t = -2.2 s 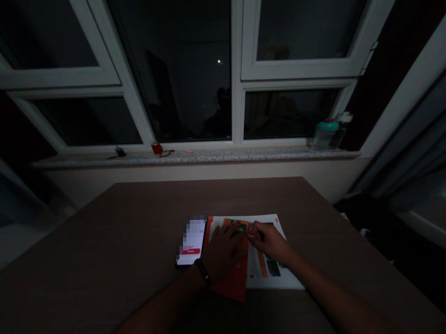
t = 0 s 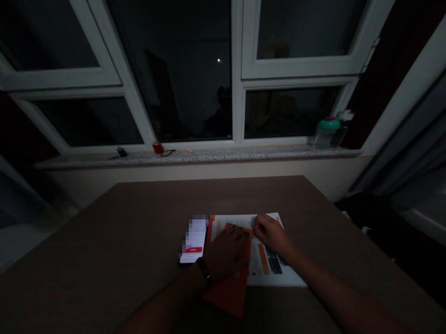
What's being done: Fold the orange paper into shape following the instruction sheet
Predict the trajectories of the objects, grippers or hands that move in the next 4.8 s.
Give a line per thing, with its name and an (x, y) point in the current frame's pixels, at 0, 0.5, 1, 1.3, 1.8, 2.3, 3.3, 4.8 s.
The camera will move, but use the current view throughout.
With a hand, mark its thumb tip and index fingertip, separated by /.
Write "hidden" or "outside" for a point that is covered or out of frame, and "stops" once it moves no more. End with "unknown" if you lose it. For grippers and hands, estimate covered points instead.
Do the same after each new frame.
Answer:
orange folded paper leaflet: (231, 268) (232, 260) (232, 262) (232, 261) (232, 260) stops
right hand: (257, 226)/(258, 230) (255, 234)/(256, 237) (256, 229)/(256, 236) (253, 239)/(255, 246) (258, 225)/(258, 231) (256, 235)/(257, 238) (257, 231)/(259, 236) (255, 238)/(256, 240)

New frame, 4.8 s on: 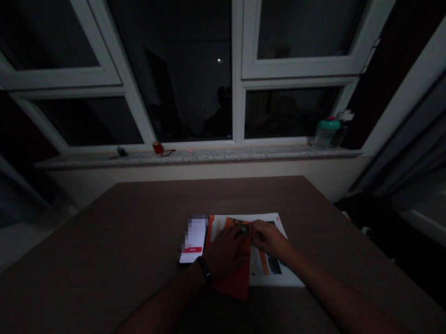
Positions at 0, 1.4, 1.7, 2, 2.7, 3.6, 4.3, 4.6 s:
orange folded paper leaflet: (233, 257) (237, 249) (237, 249) (238, 249) (238, 242) (238, 241) stops

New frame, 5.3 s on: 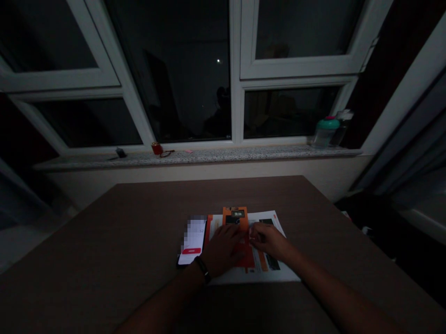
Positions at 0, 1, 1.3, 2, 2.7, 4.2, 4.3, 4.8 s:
orange folded paper leaflet: (237, 238) (235, 232) (235, 232) (235, 232) (248, 240) (250, 246) (250, 246) (258, 258)
left hand: (243, 254)/(248, 235) (241, 252)/(244, 232) (241, 252)/(244, 231) (242, 252)/(244, 231) (241, 246)/(249, 232) (232, 237)/(237, 234) (233, 237)/(238, 236) (244, 247)/(246, 224)
right hand: (253, 242)/(254, 241) (252, 243)/(257, 243) (254, 254)/(260, 252) (255, 251)/(257, 250) (258, 239)/(258, 237) (257, 235)/(258, 235) (258, 235)/(258, 235) (253, 239)/(255, 241)

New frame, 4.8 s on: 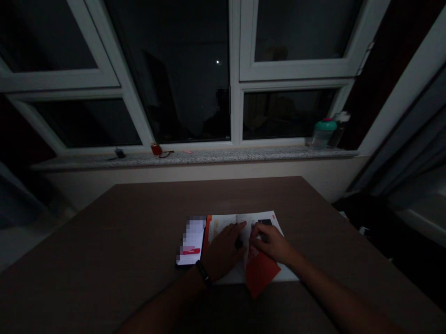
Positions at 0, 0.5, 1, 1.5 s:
orange folded paper leaflet: (257, 258) (255, 253) (241, 244) (237, 242)
left hand: (244, 248)/(245, 224) (244, 244)/(240, 219) (238, 241)/(236, 226) (231, 244)/(240, 234)
right hand: (253, 240)/(255, 241) (255, 230)/(260, 234) (263, 229)/(266, 232) (269, 225)/(265, 222)

